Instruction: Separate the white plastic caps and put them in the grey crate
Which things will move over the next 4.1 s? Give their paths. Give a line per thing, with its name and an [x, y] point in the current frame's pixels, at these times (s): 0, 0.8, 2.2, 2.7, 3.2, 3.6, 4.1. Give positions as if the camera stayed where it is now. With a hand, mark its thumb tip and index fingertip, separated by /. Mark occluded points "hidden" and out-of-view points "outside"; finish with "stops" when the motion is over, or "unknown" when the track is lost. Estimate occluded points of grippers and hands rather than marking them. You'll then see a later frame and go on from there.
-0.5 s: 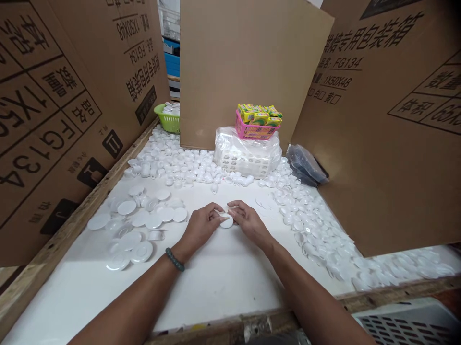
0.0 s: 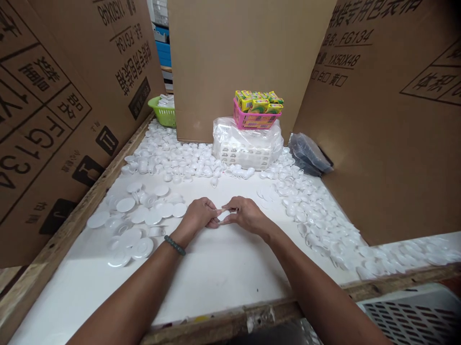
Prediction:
white plastic cap: [223, 216] [226, 217] hidden [189, 211] stops
white plastic cap: hidden hidden hidden [215, 177] [233, 207] [231, 208] [221, 213]
left hand: [224, 211]/[216, 209] [228, 212]/[218, 209] [199, 209]/[199, 208] [230, 219]/[227, 217] [229, 213]/[229, 215] [227, 217]/[224, 205] [219, 217]/[221, 206]
right hand: [224, 222]/[221, 214] [219, 226]/[222, 219] [233, 204]/[230, 202] [217, 181]/[220, 184] [237, 206]/[236, 211] [240, 204]/[240, 210] [230, 215]/[227, 225]

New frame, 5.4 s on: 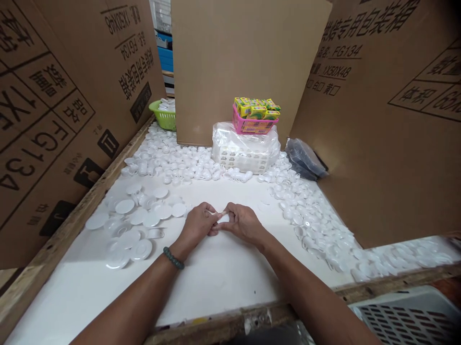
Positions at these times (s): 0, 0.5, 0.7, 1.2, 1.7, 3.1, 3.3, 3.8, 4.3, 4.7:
white plastic cap: hidden hidden hidden hidden [244, 192] [221, 214] [219, 216] [226, 214] stops
left hand: [225, 214]/[216, 214] [226, 216]/[215, 217] [223, 215]/[215, 217] [225, 212]/[219, 209] [207, 211]/[211, 209] [221, 220]/[222, 203] [220, 219]/[222, 203] [225, 217]/[226, 203] [222, 215]/[221, 213] [222, 214]/[222, 218]
right hand: [218, 227]/[224, 219] [218, 227]/[222, 220] [215, 228]/[224, 221] [237, 190]/[235, 192] [246, 194]/[248, 196] [229, 215]/[227, 221] [232, 217]/[228, 225] [230, 210]/[226, 207] [224, 222]/[221, 209] [221, 222]/[223, 221]

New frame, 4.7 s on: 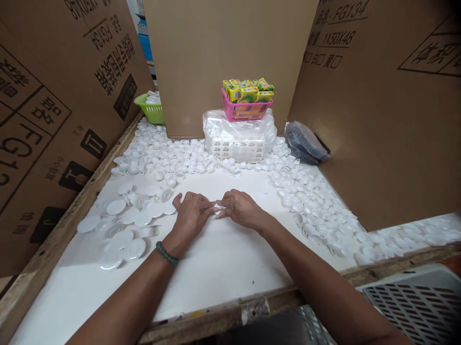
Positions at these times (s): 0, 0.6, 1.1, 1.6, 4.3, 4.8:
white plastic cap: [219, 208] [219, 211] [217, 212] [215, 219] hidden hidden
bunch of white plastic caps: [130, 220] [130, 220] [130, 220] [130, 220] [324, 244] outside
left hand: [217, 208]/[217, 212] [218, 211]/[217, 214] [219, 210]/[218, 216] [212, 217]/[216, 219] [347, 280]/[324, 245] outside
right hand: [216, 216]/[218, 215] [216, 219]/[215, 212] [216, 215]/[222, 218] [217, 219]/[224, 222] [327, 278]/[311, 219] unknown

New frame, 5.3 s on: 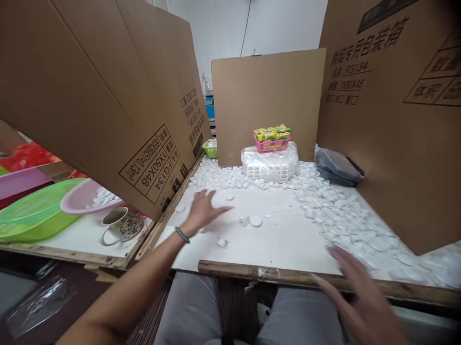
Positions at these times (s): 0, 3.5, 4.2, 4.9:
white plastic cap: hidden hidden [248, 182] [245, 198]
left hand: [233, 212]/[219, 194] [263, 218]/[261, 217] [240, 209]/[242, 203] [237, 211]/[238, 204]

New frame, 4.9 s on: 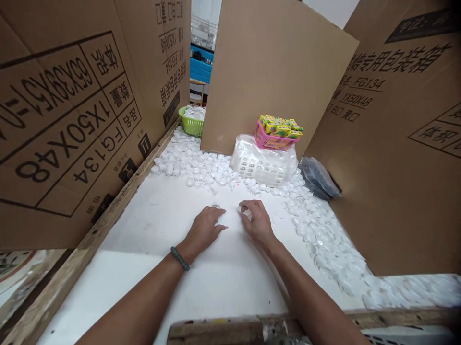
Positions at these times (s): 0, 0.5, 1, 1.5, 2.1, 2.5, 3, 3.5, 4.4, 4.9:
white plastic cap: [240, 209] [223, 219] [219, 219] [224, 229] [222, 235] [222, 237] [217, 229] [185, 207] stops
left hand: [225, 226]/[227, 213] [226, 224]/[226, 207] [225, 226]/[224, 205] [227, 226]/[219, 223] [227, 230]/[218, 222] [229, 232]/[219, 228] [224, 237]/[220, 232] [231, 230]/[232, 215] [231, 225]/[230, 215] [229, 219]/[223, 218]
right hand: [243, 213]/[237, 206] [235, 221]/[223, 214] [233, 222]/[221, 221] [227, 233]/[221, 226] [224, 241]/[227, 237] [224, 243]/[229, 240] [235, 225]/[233, 221] [243, 225]/[246, 231] [235, 222]/[232, 228] [229, 233]/[228, 229]

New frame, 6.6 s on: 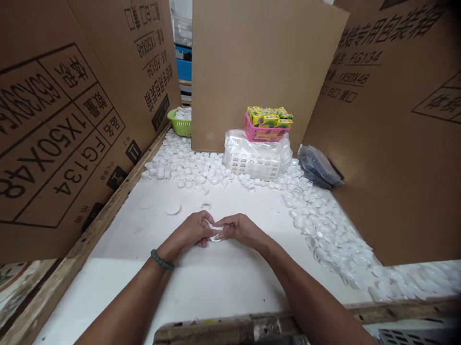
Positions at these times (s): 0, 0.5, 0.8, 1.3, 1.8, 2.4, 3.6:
white plastic cap: [215, 232] [189, 226] [172, 222] stops
white plastic cap: hidden hidden hidden [226, 218] [220, 223] [225, 227] [225, 230]
left hand: [219, 230]/[213, 224] [192, 204]/[189, 197] [210, 213]/[215, 207] [227, 236]/[224, 209] [223, 227]/[223, 220] [226, 221]/[223, 219] [225, 225]/[216, 223]
right hand: [217, 234]/[213, 227] [275, 233]/[272, 223] [234, 228]/[236, 233] [232, 217]/[229, 219] [228, 224]/[221, 228] [231, 218]/[225, 213] [214, 239]/[229, 229]

